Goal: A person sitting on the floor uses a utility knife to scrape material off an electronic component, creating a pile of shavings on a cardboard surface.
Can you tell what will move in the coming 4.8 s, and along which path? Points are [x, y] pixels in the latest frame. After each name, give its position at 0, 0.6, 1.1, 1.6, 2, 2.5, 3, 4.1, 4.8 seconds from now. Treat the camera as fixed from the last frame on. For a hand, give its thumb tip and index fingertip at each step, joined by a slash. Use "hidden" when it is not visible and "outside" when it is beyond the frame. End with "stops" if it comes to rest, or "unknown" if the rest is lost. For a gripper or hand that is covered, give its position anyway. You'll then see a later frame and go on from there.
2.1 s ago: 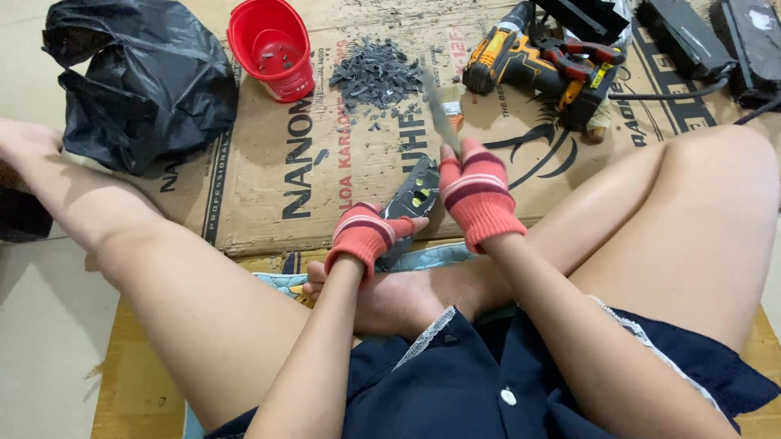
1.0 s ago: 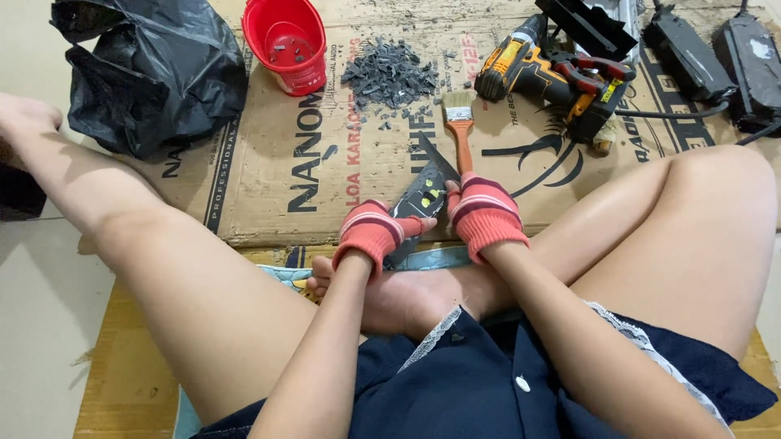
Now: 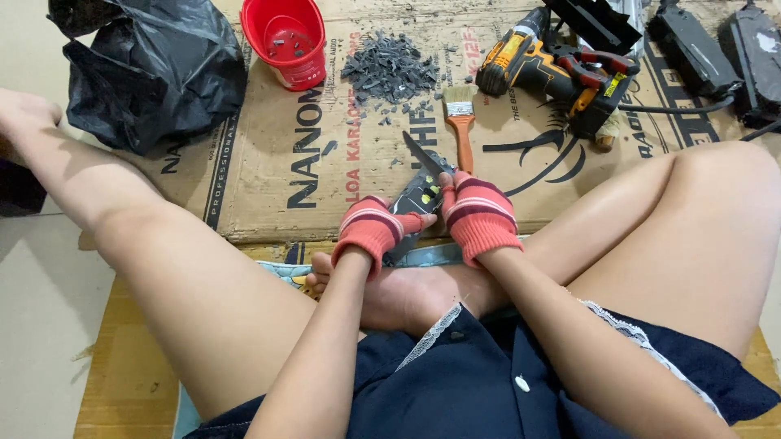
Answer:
yellow-handled knife: [437, 172] [437, 175] [446, 172] [451, 164] [445, 168] [439, 177] [444, 167] [473, 166] [472, 169]
gray potted circuit board: [412, 207] [412, 208] [412, 206] [414, 207] [416, 208] [414, 212] [416, 207] [447, 187] [450, 187]
left hand: [436, 227]/[394, 213] [435, 225]/[394, 211] [432, 223]/[393, 211] [434, 226]/[393, 211] [434, 226]/[394, 212] [432, 229]/[392, 217] [430, 222]/[396, 211] [461, 206]/[425, 204] [466, 206]/[430, 205]
right hand: [447, 181]/[453, 195] [445, 187]/[454, 198] [455, 190]/[465, 190] [457, 175]/[459, 183] [457, 181]/[463, 193] [452, 186]/[457, 201] [451, 176]/[461, 186] [471, 175]/[478, 171] [469, 178]/[477, 174]

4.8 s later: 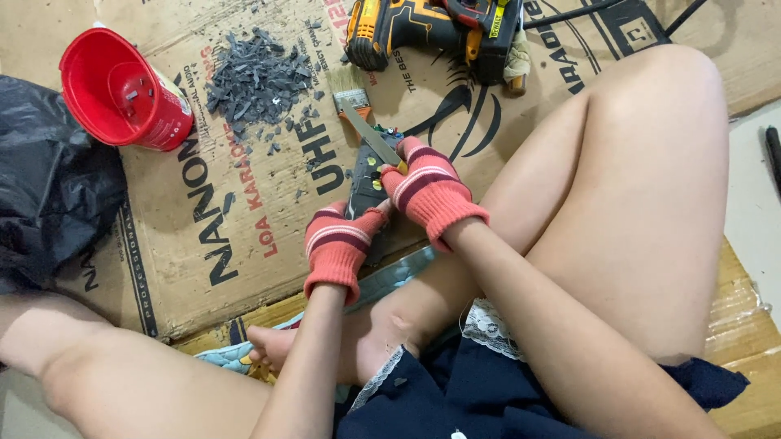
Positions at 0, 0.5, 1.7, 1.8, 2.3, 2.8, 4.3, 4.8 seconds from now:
right hand: [387, 172]/[400, 154] [390, 167]/[396, 162] [383, 168]/[394, 173] [386, 165]/[396, 168] stops

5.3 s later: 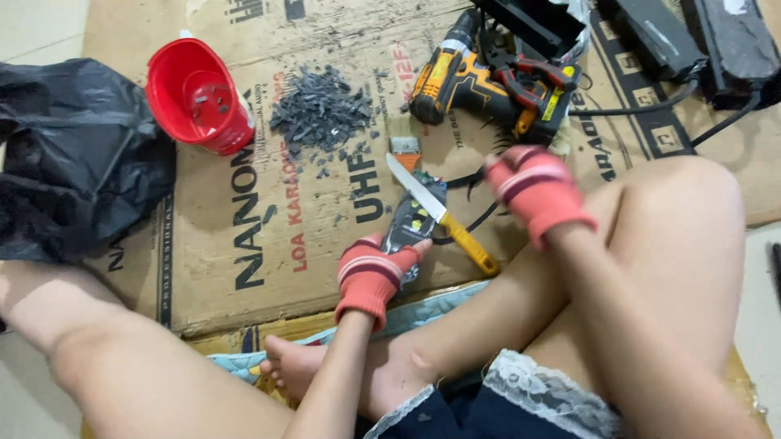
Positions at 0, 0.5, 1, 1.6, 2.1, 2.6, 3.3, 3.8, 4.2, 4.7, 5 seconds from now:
gray potted circuit board: [410, 229] [411, 230] [418, 235] [413, 235] [407, 235] [402, 254] [402, 254] [402, 254] [402, 254] [405, 260] [399, 279]
silver metal casing: [570, 18] [570, 18] outside outside [697, 36] [550, 55] [558, 29] outside outside hidden hidden
left hand: [426, 246]/[390, 239] [423, 252]/[397, 264] [428, 253]/[401, 266] [423, 243]/[390, 256] [424, 243]/[381, 237] [421, 211]/[380, 207] [555, 132]/[555, 147] [510, 137]/[512, 151] [487, 155]/[473, 166] [408, 218]/[390, 214] [395, 258]/[368, 250]
right hand: [490, 167]/[492, 168] [597, 53]/[595, 71] [604, 41]/[623, 59] outside [689, 126]/[699, 137] [595, 95]/[606, 110] [644, 71]/[642, 90] outside [668, 104]/[662, 98] [495, 197]/[491, 189] [455, 231]/[463, 211]

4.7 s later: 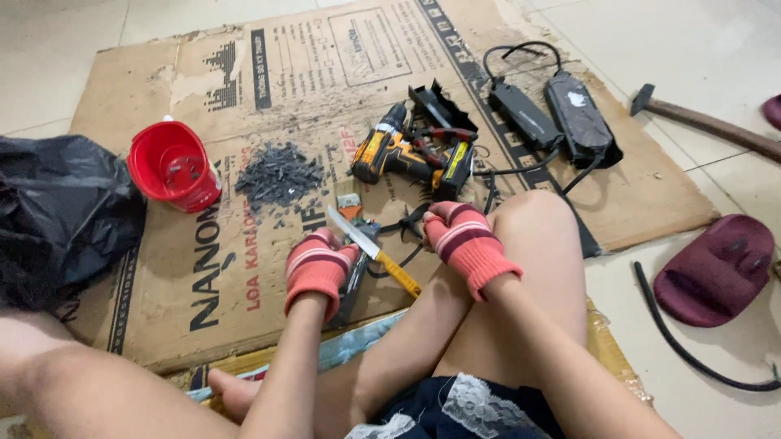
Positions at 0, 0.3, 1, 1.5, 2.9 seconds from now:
yellow-handled knife: [376, 252] [377, 246] [371, 242] [374, 225] [334, 239]
gray potted circuit board: [350, 270] [342, 272] [340, 267] [310, 276] [282, 299]
left hand: [356, 249]/[340, 248] [342, 276]/[319, 275] [374, 307]/[338, 287] [345, 316]/[314, 297] [313, 320]/[291, 301]
right hand: [423, 220]/[422, 218] [394, 252]/[402, 239] [383, 256]/[385, 236] [385, 239]/[383, 226] [348, 243]/[361, 255]

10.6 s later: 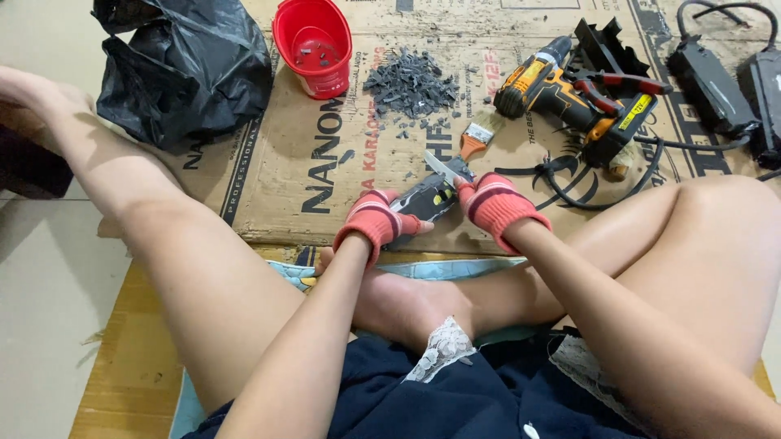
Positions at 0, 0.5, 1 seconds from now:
yellow-handled knife: [456, 179] [434, 164] [438, 155]
right hand: [459, 197]/[472, 205] [439, 165]/[460, 194] [426, 170]/[445, 165]

